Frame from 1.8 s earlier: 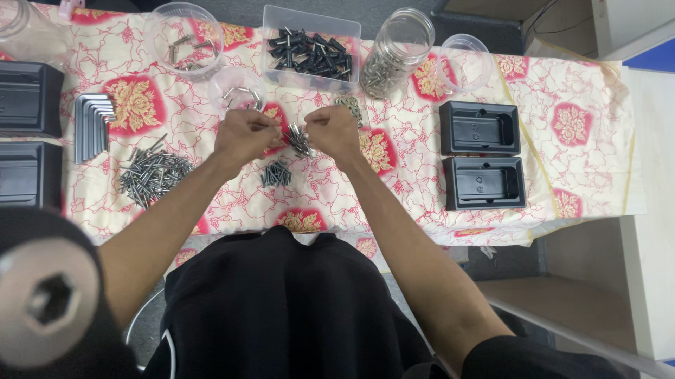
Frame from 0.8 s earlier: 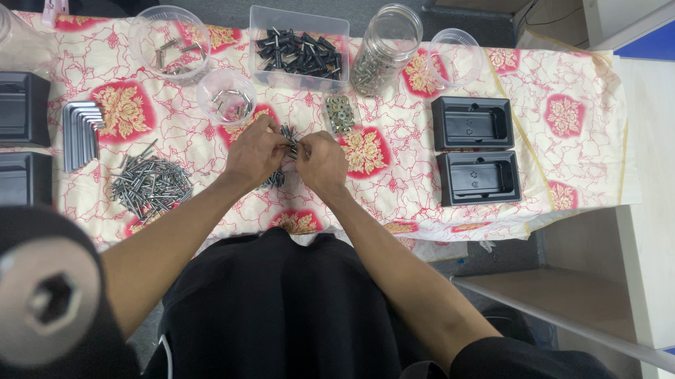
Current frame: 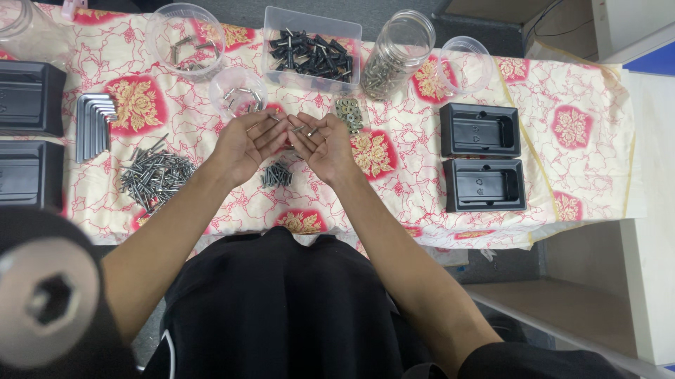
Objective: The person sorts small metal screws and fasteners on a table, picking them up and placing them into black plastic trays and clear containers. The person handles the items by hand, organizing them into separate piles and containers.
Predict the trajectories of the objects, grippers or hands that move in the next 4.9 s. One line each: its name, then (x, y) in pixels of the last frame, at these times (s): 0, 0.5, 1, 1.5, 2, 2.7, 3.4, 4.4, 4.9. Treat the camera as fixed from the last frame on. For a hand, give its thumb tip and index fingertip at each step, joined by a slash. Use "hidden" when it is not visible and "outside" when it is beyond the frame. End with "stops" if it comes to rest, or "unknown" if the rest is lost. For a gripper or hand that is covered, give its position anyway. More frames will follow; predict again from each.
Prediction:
bunch of shiny silver screws: (298, 130) (274, 112) (266, 118) (298, 145) (299, 147) (302, 148) (311, 137) (297, 148) (297, 148)
left hand: (262, 112)/(273, 113) (188, 96)/(235, 101) (192, 96)/(239, 105) (288, 155)/(291, 144) (291, 158)/(297, 152) (292, 150)/(297, 146) (303, 126)/(305, 121) (226, 99)/(236, 98) (282, 135)/(284, 121)
right hand: (319, 119)/(300, 117) (306, 76)/(265, 91) (295, 73)/(264, 95) (311, 150)/(310, 137) (299, 155)/(301, 145) (310, 156)/(307, 148) (337, 117)/(315, 120) (303, 50)/(267, 89) (313, 132)/(309, 119)

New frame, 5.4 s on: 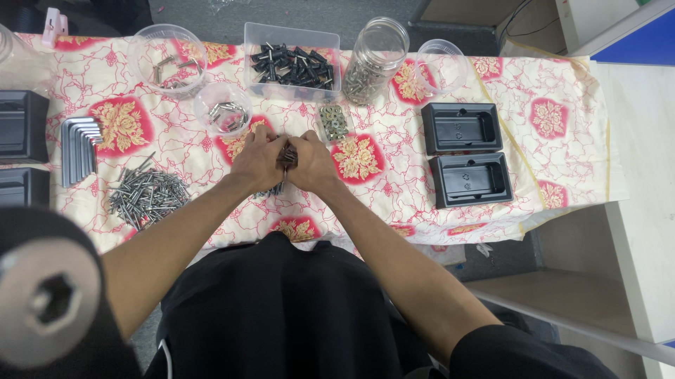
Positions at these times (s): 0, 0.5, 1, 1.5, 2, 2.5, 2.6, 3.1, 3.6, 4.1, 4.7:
bunch of shiny silver screws: (287, 157) (290, 155) (289, 151) (289, 140) (251, 116) (281, 151) (281, 151) (281, 150) (282, 150) (284, 156) (285, 148)
left hand: (281, 168)/(288, 137) (280, 158)/(287, 153) (283, 144)/(277, 149) (284, 130)/(290, 131) (223, 111)/(236, 112) (184, 96)/(205, 97) (189, 95)/(210, 97) (280, 163)/(264, 144) (278, 160)/(276, 143) (277, 157)/(280, 153) (279, 143)/(279, 137)
right hand: (285, 166)/(287, 141) (293, 158)/(290, 150) (304, 144)/(303, 134) (302, 134)/(292, 124) (271, 91)/(252, 101) (262, 53)/(234, 79) (264, 57)/(239, 76) (280, 162)/(288, 135) (286, 155)/(283, 140) (289, 156)/(285, 150) (292, 141)/(294, 131)

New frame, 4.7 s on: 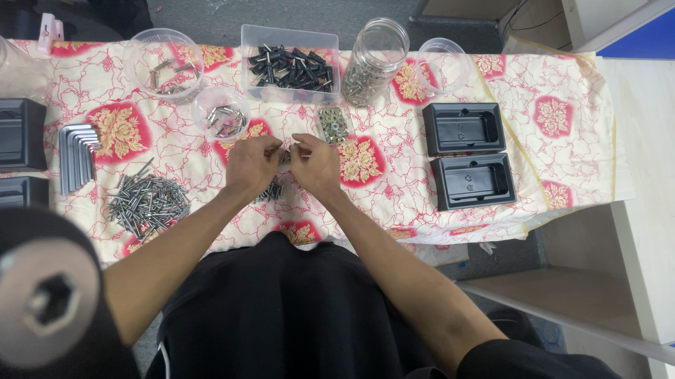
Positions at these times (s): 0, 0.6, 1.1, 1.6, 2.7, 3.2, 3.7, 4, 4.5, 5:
bunch of shiny silver screws: (286, 155) (268, 128) (276, 162) (282, 160) (282, 159) (282, 158) (263, 134) (247, 130) (273, 161) (274, 161)
left hand: (280, 150)/(280, 144) (207, 112)/(232, 114) (163, 110)/(200, 117) (272, 158)/(272, 145) (273, 160)/(274, 156) (275, 150)/(271, 141) (228, 131)/(235, 124) (191, 124)/(213, 123) (186, 120)/(207, 118) (268, 175)/(269, 151)
right hand: (293, 148)/(295, 138) (291, 106)/(264, 113) (270, 82)/(246, 101) (293, 162)/(291, 148) (289, 162)/(290, 159) (288, 141)/(290, 137) (279, 120)/(268, 121) (263, 95)/(241, 116) (259, 85)/(242, 100) (287, 162)/(283, 146)

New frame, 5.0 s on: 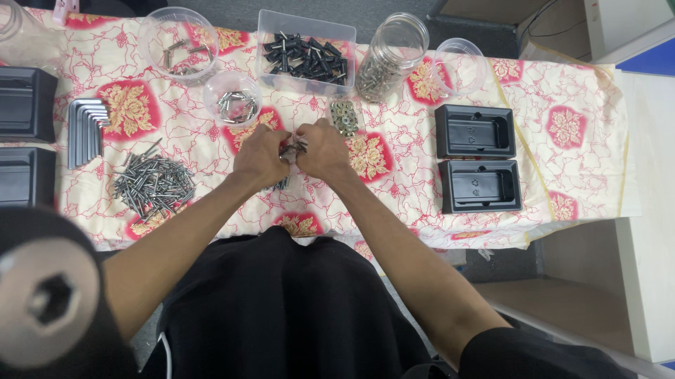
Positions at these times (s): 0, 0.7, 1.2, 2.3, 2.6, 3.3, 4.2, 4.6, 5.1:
bunch of shiny silver screws: (291, 151) (295, 152) (300, 147) (296, 147) (291, 126) (263, 108) (294, 149) stops
left hand: (284, 164)/(286, 140) (289, 153)/(291, 150) (289, 145)/(288, 141) (285, 141)/(284, 137) (263, 114)/(268, 137) (227, 111)/(235, 112) (240, 109)/(238, 102) (293, 168)/(286, 146) (282, 155)/(285, 144)
right hand: (302, 152)/(299, 136) (302, 151)/(298, 149) (299, 147)/(300, 138) (312, 136)/(308, 130) (297, 110)/(295, 114) (268, 72)/(258, 92) (304, 132)/(304, 124) (313, 153)/(308, 140) (300, 151)/(300, 142)

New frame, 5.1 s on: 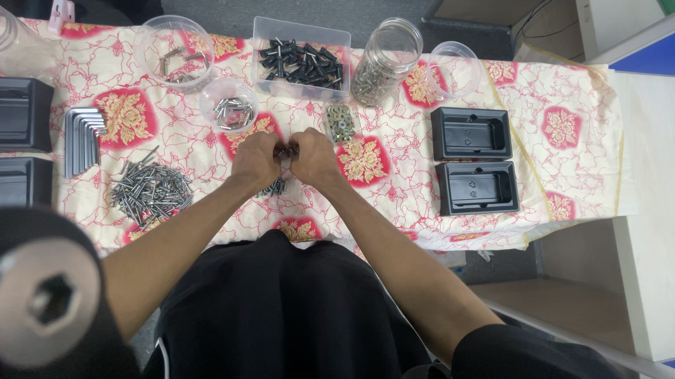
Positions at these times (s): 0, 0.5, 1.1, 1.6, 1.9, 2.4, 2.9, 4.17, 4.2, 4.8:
bunch of shiny silver screws: (285, 153) (286, 150) (285, 150) (287, 152) (294, 147) (291, 145) (293, 145) (254, 108) (255, 109) (288, 148)
left hand: (275, 159)/(278, 148) (279, 153)/(279, 149) (281, 156)/(279, 153) (280, 153)/(276, 150) (287, 150)/(285, 145) (285, 141)/(284, 137) (286, 143)/(289, 135) (217, 103)/(225, 101) (221, 104)/(229, 100) (283, 151)/(287, 144)
right hand: (294, 154)/(293, 146) (287, 157)/(290, 148) (290, 153)/(291, 146) (299, 147)/(294, 141) (306, 143)/(293, 136) (294, 137)/(289, 131) (301, 129)/(293, 133) (285, 78)/(267, 86) (286, 85)/(273, 89) (292, 152)/(293, 150)

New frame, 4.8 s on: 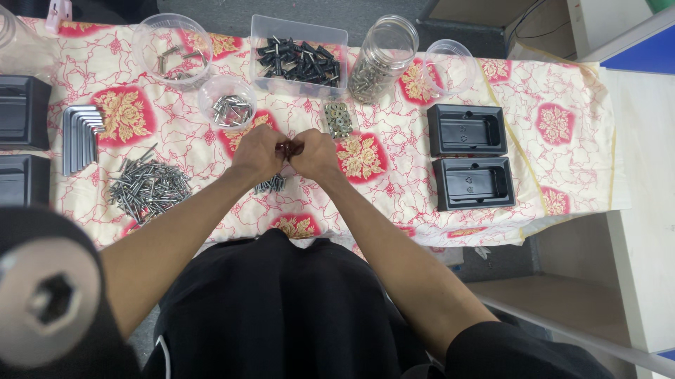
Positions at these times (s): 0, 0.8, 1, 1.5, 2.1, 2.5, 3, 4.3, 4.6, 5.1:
bunch of shiny silver screws: (287, 148) (289, 150) (290, 150) (289, 147) (282, 141) (251, 107) (232, 106) stops
left hand: (282, 152)/(287, 145) (282, 156)/(280, 152) (285, 155)/(281, 150) (282, 154)/(279, 147) (282, 129)/(278, 139) (244, 103)/(248, 104) (205, 96)/(209, 95) (262, 199)/(260, 164) (259, 197)/(260, 164) (259, 194)/(266, 163)
right hand: (291, 152)/(292, 150) (286, 160)/(299, 154) (286, 155)/(298, 152) (294, 150)/(297, 149) (288, 128)/(283, 131) (258, 101)/(255, 100) (245, 76)/(240, 85) (266, 197)/(269, 167) (272, 194)/(274, 163) (270, 188)/(278, 167)

